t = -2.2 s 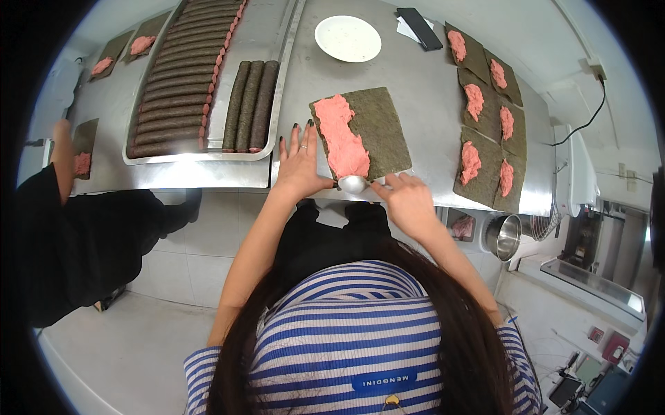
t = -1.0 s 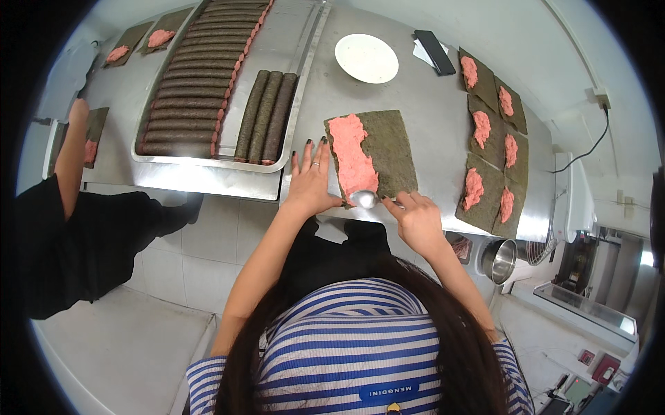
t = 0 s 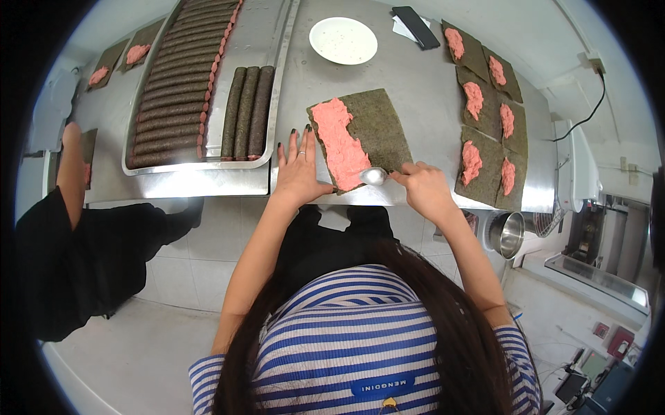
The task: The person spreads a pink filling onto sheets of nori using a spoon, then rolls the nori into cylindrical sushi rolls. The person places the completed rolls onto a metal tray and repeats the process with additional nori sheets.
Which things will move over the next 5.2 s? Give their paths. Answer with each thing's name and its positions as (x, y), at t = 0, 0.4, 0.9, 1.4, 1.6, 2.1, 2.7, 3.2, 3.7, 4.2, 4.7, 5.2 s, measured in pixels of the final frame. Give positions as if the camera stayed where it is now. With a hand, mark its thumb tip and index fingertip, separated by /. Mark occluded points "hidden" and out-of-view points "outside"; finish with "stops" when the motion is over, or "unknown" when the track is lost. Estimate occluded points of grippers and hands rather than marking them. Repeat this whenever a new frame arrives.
metal spoon: (377, 176) (362, 172) (342, 136) (348, 133) (343, 119) (337, 121) (325, 109) (339, 107) (337, 105) (341, 107) (356, 93) (353, 102)
right hand: (408, 184)/(397, 178) (395, 174)/(382, 168) (378, 143)/(362, 136) (381, 136)/(367, 130) (379, 121)/(363, 115) (367, 119)/(353, 116) (349, 110)/(346, 107) (368, 108)/(361, 109) (366, 111)/(362, 110) (365, 112)/(366, 114) (392, 96)/(372, 93) (389, 104)/(372, 101)

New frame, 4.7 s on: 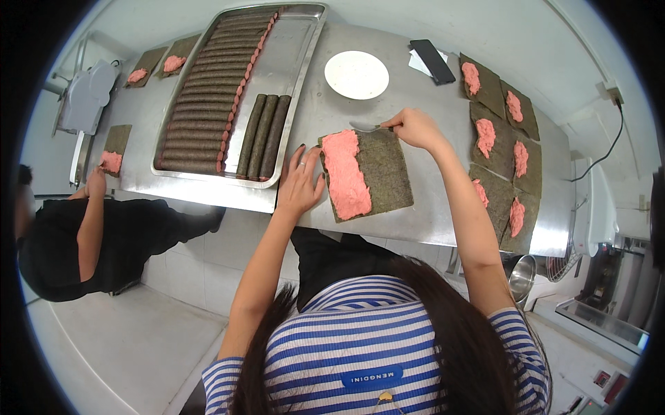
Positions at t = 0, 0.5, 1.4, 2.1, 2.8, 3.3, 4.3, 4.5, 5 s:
metal spoon: (367, 127) (364, 135) (359, 174) (353, 134) (361, 202) (356, 198) (352, 187) (345, 171) (337, 128)
right hand: (400, 132)/(382, 128) (397, 139)/(382, 136) (393, 173)/(376, 169) (385, 141)/(370, 133) (394, 213)/(379, 202) (394, 207)/(374, 199) (387, 190)/(371, 185) (378, 173)/(364, 167) (365, 137)/(353, 130)

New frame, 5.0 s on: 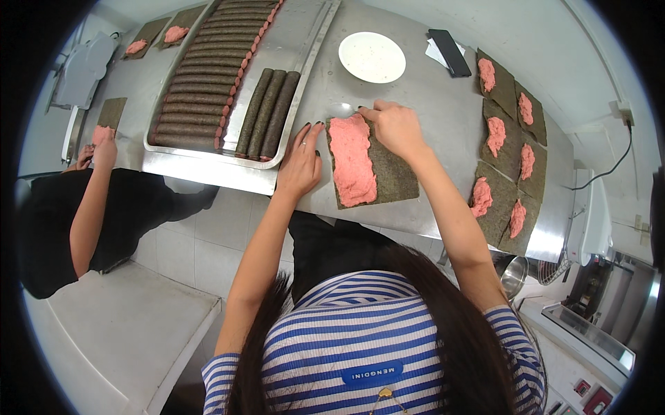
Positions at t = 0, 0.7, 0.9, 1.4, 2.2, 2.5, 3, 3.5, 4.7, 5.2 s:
metal spoon: (346, 110) (358, 174) (358, 189) (357, 187) (347, 149) (342, 137) (353, 115) (359, 199) (362, 213) (351, 170)
left hand: (313, 156)/(318, 125) (317, 158)/(318, 128) (327, 189)/(313, 147) (333, 204)/(311, 153) stops
right hand: (375, 122)/(364, 114) (391, 184)/(377, 172) (389, 208)/(377, 193) (387, 189)/(377, 181) (380, 160)/(369, 149) (372, 139)/(363, 131) (379, 125)/(366, 117) (388, 215)/(381, 202) (397, 221)/(384, 209) (384, 185)/(375, 175)

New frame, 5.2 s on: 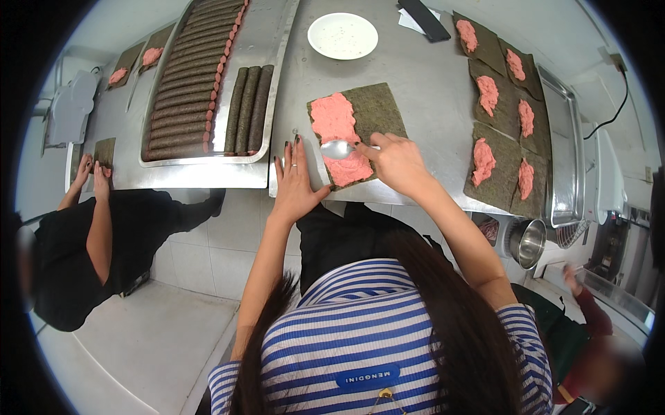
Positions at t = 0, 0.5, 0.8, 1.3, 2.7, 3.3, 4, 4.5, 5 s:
metal spoon: (341, 149) (371, 176) (380, 163) (351, 133) (328, 105) (341, 110) (347, 184) (357, 178) (354, 179)
right hand: (377, 160)/(366, 151) (402, 186)/(392, 178) (415, 174)/(401, 166) (386, 131)/(370, 128) (357, 116)/(344, 108) (375, 126)/(358, 119) (380, 201)/(366, 188) (398, 189)/(377, 180) (382, 188)/(378, 181)

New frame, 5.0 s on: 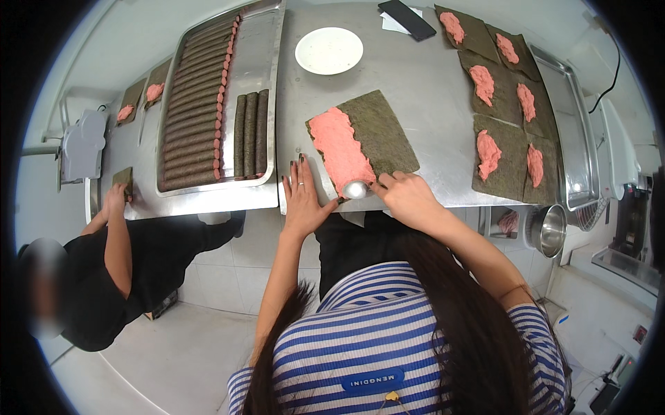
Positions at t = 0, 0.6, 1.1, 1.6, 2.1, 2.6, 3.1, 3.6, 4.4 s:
metal spoon: (359, 189) (379, 174) (343, 133) (339, 107) (349, 130) (359, 111) (363, 139) (385, 187) (358, 191)
right hand: (387, 194)/(383, 188) (414, 180)/(401, 174) (376, 129)/(358, 127) (373, 105)/(354, 101) (385, 137)/(367, 131) (393, 124)/(377, 116) (396, 154)/(377, 141) (419, 204)/(404, 190) (383, 222)/(379, 202)

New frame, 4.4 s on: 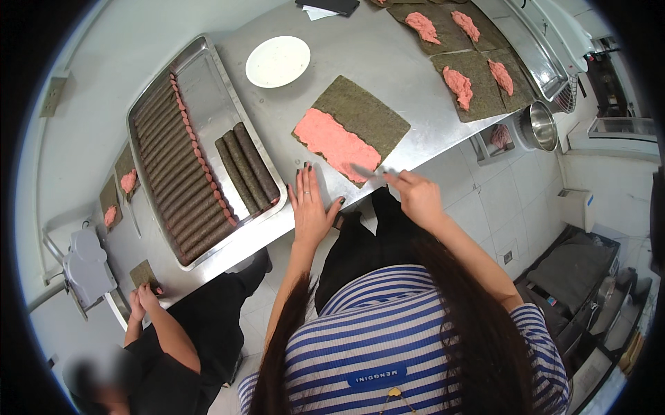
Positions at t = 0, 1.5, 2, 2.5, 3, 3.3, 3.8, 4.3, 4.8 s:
metal spoon: (367, 172) (348, 130) (338, 119) (324, 113) (318, 112) (303, 135) (304, 137) (301, 137) (323, 148)
right hand: (403, 188)/(390, 173) (376, 151)/(364, 138) (364, 141)/(357, 126) (348, 135)/(343, 120) (344, 130)/(337, 118) (331, 148)/(323, 133) (333, 152)/(325, 137) (332, 145)/(319, 133) (358, 154)/(344, 142)

